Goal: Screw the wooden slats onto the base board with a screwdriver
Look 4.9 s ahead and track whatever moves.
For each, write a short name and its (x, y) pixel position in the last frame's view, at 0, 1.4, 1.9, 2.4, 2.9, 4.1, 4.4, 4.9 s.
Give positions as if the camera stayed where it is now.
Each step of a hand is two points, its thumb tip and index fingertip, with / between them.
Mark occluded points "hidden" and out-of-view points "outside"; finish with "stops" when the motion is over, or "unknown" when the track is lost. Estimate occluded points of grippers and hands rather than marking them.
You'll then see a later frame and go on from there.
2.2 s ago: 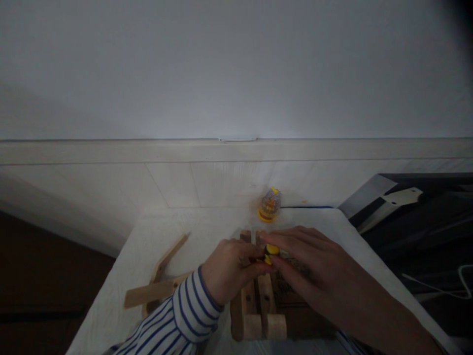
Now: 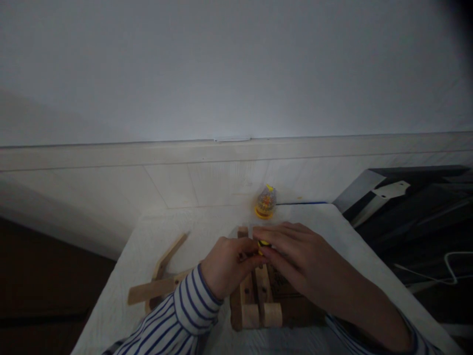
right hand: (268, 250)/(249, 236) (264, 252)/(255, 243) (267, 252)/(255, 233) (270, 252)/(255, 240) (270, 252)/(256, 243) (271, 251)/(261, 251) (267, 253)/(256, 245) (270, 255)/(255, 235)

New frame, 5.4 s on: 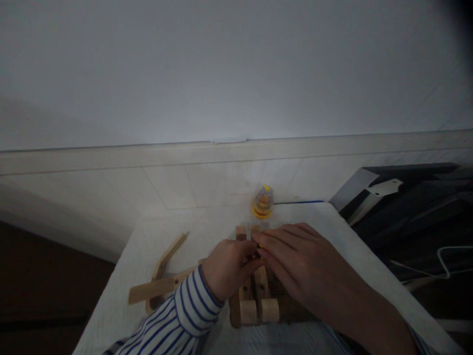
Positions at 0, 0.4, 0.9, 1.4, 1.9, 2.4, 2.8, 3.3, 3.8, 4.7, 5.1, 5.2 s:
right hand: (266, 253)/(255, 247) (266, 255)/(256, 247) (266, 252)/(258, 251) (264, 252)/(258, 249) (262, 253)/(255, 247) (266, 254)/(252, 240) (267, 253)/(254, 243) (265, 250)/(259, 248) (262, 250)/(261, 249) (266, 251)/(250, 237) (266, 250)/(254, 240) (265, 250)/(254, 241)

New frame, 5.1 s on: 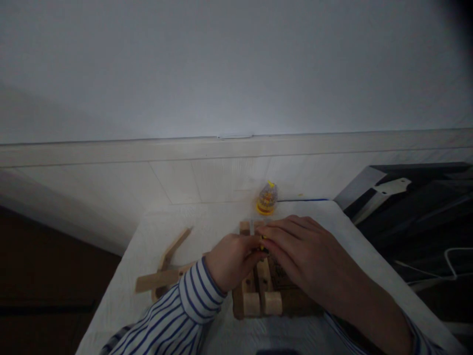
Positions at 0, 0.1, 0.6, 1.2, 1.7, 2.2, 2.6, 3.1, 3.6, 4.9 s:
right hand: (270, 244)/(258, 234) (269, 244)/(258, 235) (266, 244)/(260, 240) (269, 246)/(254, 230) (269, 246)/(256, 238) (266, 246)/(261, 243) (266, 246)/(258, 237) (270, 245)/(255, 234) (269, 246)/(263, 243) (264, 251)/(261, 245)

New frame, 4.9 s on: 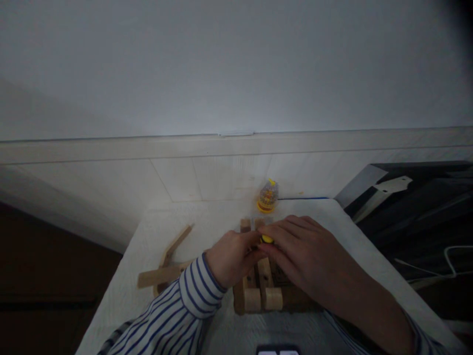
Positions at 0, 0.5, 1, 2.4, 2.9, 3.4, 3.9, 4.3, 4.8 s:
right hand: (265, 247)/(262, 241) (264, 246)/(264, 241) (266, 244)/(265, 237) (266, 243)/(264, 239) (263, 244)/(254, 228) (268, 244)/(254, 231) (267, 246)/(263, 244) stops

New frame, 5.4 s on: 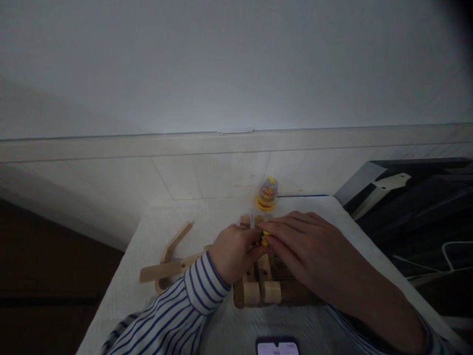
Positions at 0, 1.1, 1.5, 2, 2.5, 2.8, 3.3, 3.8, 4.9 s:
left hand: (269, 247)/(262, 247) (269, 248)/(265, 245) (269, 248)/(265, 246) (270, 248)/(268, 248) (271, 249)/(272, 251) (272, 251)/(269, 247) (268, 246)/(264, 246) (271, 247)/(268, 247) (270, 247)/(267, 243)
right hand: (273, 241)/(261, 234) (269, 239)/(269, 238) (273, 239)/(262, 228) (273, 239)/(267, 237) (272, 239)/(272, 240) (271, 238)/(273, 239) (269, 240)/(262, 228) (272, 238)/(264, 236) (268, 240)/(266, 233)

